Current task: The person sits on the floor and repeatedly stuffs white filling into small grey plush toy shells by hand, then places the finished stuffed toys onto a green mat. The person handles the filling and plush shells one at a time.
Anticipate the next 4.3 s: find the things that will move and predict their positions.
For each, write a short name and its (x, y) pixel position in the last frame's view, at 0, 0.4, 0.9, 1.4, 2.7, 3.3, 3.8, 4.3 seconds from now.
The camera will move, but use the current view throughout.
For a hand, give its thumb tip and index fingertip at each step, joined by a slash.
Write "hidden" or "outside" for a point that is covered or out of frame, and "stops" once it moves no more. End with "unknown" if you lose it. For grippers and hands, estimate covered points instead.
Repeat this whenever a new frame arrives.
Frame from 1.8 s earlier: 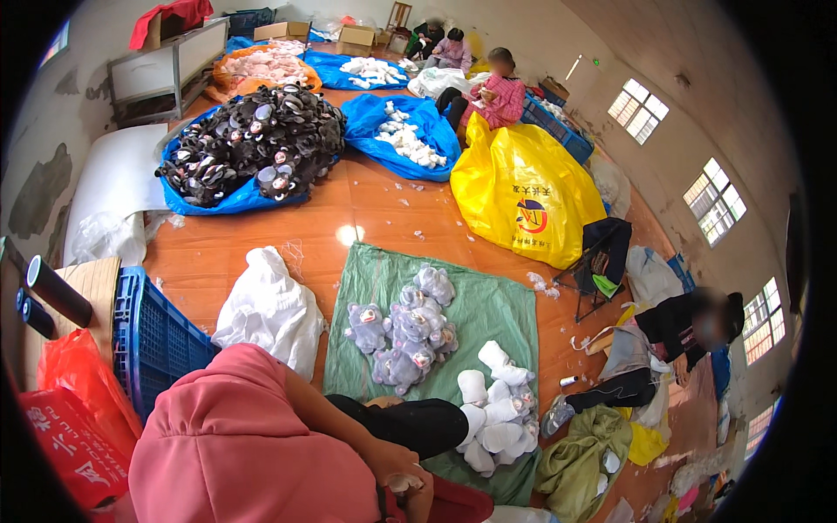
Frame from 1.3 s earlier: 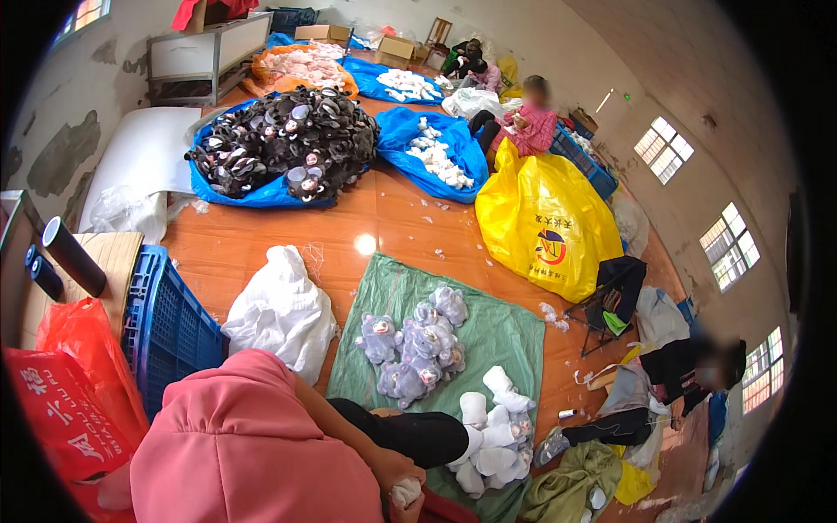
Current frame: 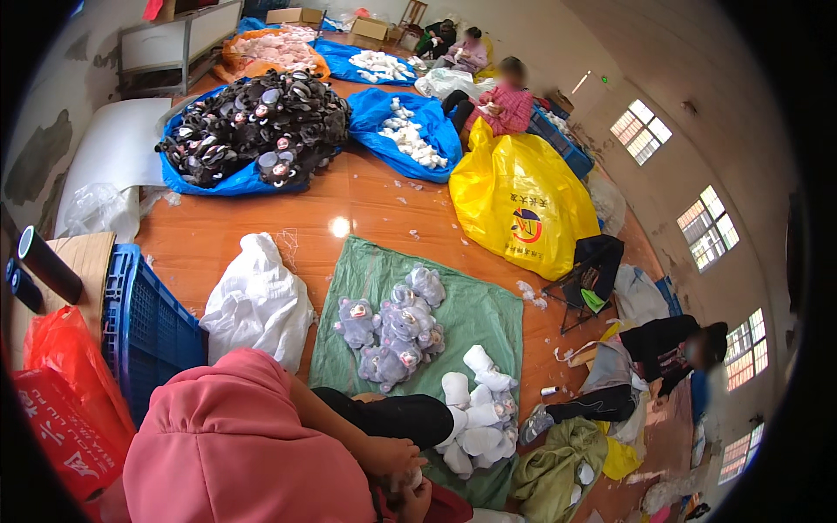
grey plush toy shell with doll face: (411, 479) (416, 471) (427, 466) (433, 462) (431, 432) (422, 441) (409, 446) (415, 452)
left hand: (389, 477)/(417, 465) (407, 462)/(425, 455) (420, 458)/(440, 451) (426, 458)/(440, 451) (433, 418)/(462, 411) (417, 431)/(428, 430) (409, 440)/(422, 440) (406, 436)/(417, 443)
right hand: (401, 478)/(408, 474) (409, 478)/(421, 470) (426, 463)/(435, 468) (433, 454)/(438, 463) (413, 458)/(416, 454) (433, 463)/(444, 451) (418, 463)/(422, 459) (429, 487)/(427, 491)

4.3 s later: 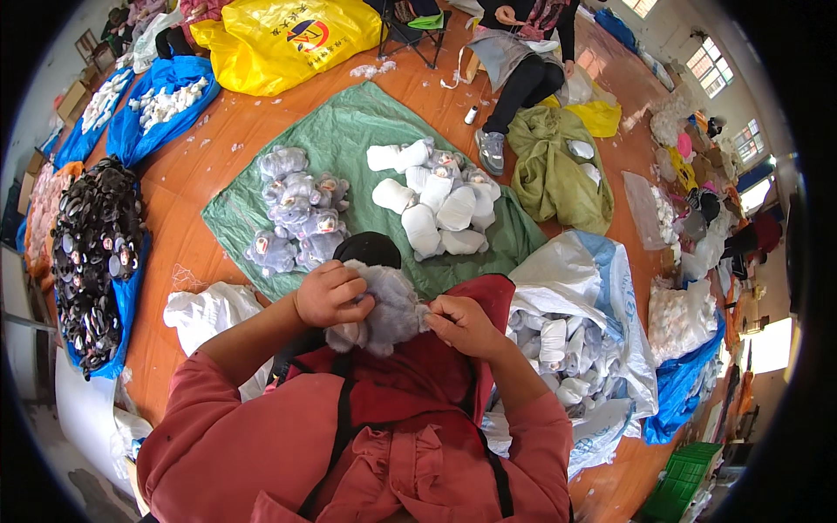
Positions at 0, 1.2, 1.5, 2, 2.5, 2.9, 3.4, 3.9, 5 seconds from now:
grey plush toy shell with doll face: (379, 309) (413, 339) (411, 333) (407, 326) (420, 300) (432, 293) (460, 301) (474, 307) (474, 309)
left hand: (359, 303)/(368, 301) (354, 361)/(368, 356) (377, 324)/(383, 319) (386, 309)/(393, 296) (390, 282)/(400, 278) (384, 263)/(405, 266) (436, 279)/(433, 273) (444, 273)/(451, 277) (465, 279)/(485, 289)
right hand: (427, 322)/(433, 324) (441, 303)/(436, 321) (451, 304)/(439, 317) (459, 302)/(439, 305) (471, 314)/(452, 281) (475, 302)/(467, 277) (493, 315)/(493, 297) (506, 326)/(512, 308) (495, 328)/(500, 313)

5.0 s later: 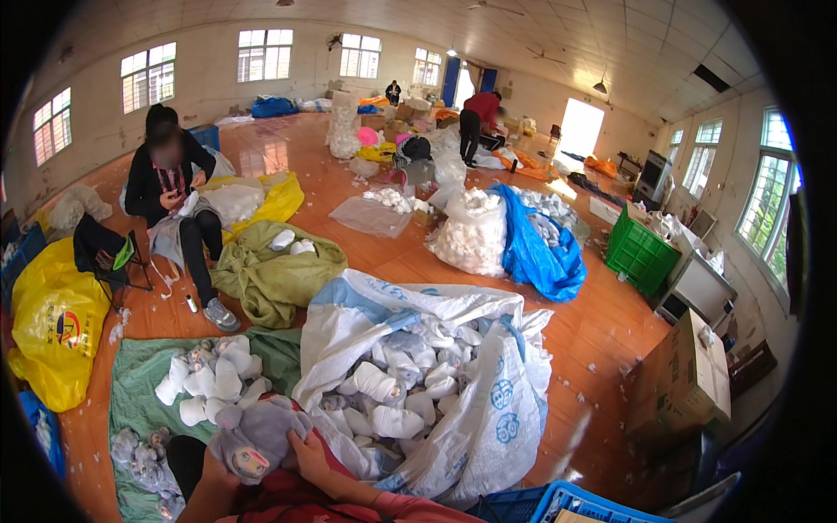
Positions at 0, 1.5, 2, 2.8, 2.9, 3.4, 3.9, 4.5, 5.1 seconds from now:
grey plush toy shell with doll face: (256, 435) (228, 449) (181, 443) (171, 446) (169, 448) (169, 450) (170, 452) (179, 448) (199, 418)
left hand: (225, 425)/(244, 418) (220, 464)/(216, 453) (167, 452)/(166, 451) (142, 448)/(143, 445) (139, 448)/(141, 445) (145, 447)/(146, 446) (141, 446)/(144, 445) (147, 462)/(160, 456) (169, 434)/(171, 422)
right hand: (287, 431)/(282, 419) (238, 431)/(229, 416) (200, 436)/(204, 437) (195, 453)/(196, 449) (198, 459)/(193, 451) (189, 449)/(183, 434) (191, 452)/(191, 444) (193, 437)/(193, 432) (227, 400)/(226, 395)

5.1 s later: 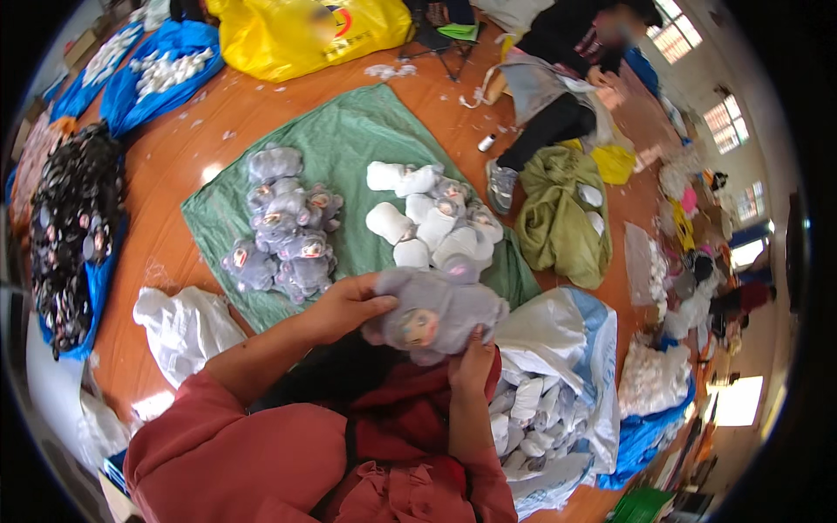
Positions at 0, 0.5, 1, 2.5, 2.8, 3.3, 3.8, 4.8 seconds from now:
grey plush toy shell with doll face: (435, 311) (442, 303) (423, 285) (427, 297) (440, 319) (451, 343) (418, 347) (401, 342)
left hand: (391, 299)/(405, 285) (399, 293)/(404, 284) (367, 271)/(372, 263) (376, 293)/(388, 280) (391, 309)/(407, 291) (399, 321)/(418, 310) (383, 318)/(393, 311) (374, 321)/(377, 303)
right hand: (476, 323)/(475, 311) (473, 318)/(463, 307) (457, 303)/(451, 290) (454, 316)/(458, 305) (468, 339)/(472, 325) (483, 359)/(492, 342) (452, 365)/(462, 348) (438, 371)/(442, 361)

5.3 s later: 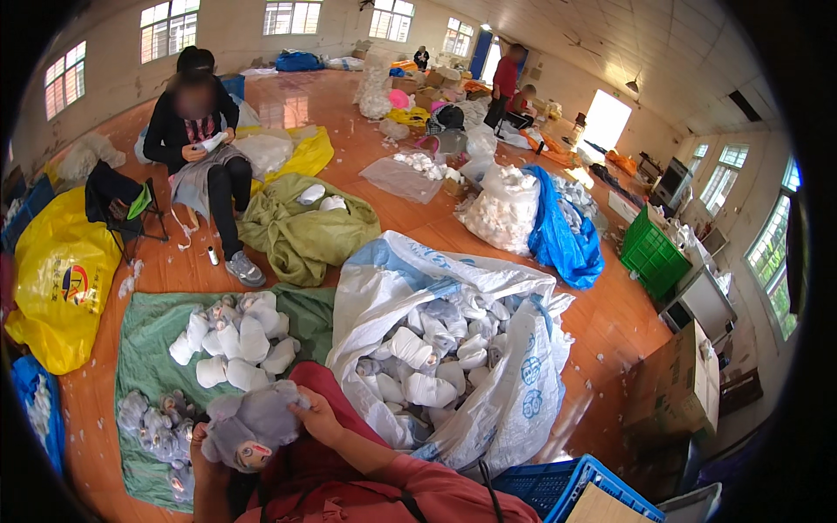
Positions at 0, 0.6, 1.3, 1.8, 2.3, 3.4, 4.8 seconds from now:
grey plush toy shell with doll face: (254, 425) (243, 426) (238, 419) (243, 403) (183, 425) (207, 430) (193, 409)
left hand: (213, 426)/(213, 426) (213, 436)/(212, 438) (242, 463)/(206, 415) (236, 414)/(230, 407) (174, 431)/(172, 434) (217, 433)/(217, 433) (257, 390)/(242, 376)
right hand: (287, 405)/(279, 396) (278, 402)/(272, 396) (279, 397)/(276, 389) (310, 355)/(302, 354) (306, 345)/(301, 351) (305, 349)/(302, 354) (300, 372)/(297, 373)

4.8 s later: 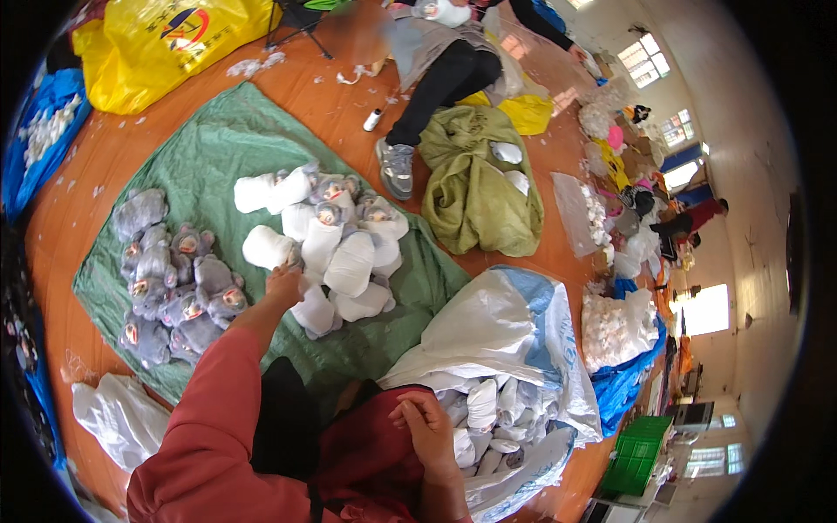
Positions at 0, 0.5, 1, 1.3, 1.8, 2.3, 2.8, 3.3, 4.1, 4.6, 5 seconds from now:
white inside-out plush toy shell: (311, 309) (310, 320) (331, 513) outside outside outside outside outside outside (331, 483) (322, 478)
left hand: (301, 302)/(297, 273) (287, 304)/(278, 288) (253, 409)/(264, 381) (254, 486)/(273, 455) (297, 510)/(310, 492) (302, 514)/(311, 500) (295, 506)/(297, 502) (284, 470)/(279, 461) (301, 477)/(299, 469) (353, 502)/(377, 488) (322, 445)/(326, 416)
right hand: (406, 404)/(399, 398) (384, 398)/(384, 385) (327, 456)/(375, 428) (325, 513)/(341, 461) (323, 486)/(327, 448) (323, 463)/(330, 434) (307, 446)/(299, 417) (326, 492)/(311, 462) (304, 456)/(301, 447) (323, 394)/(314, 388) (329, 413)/(338, 385)

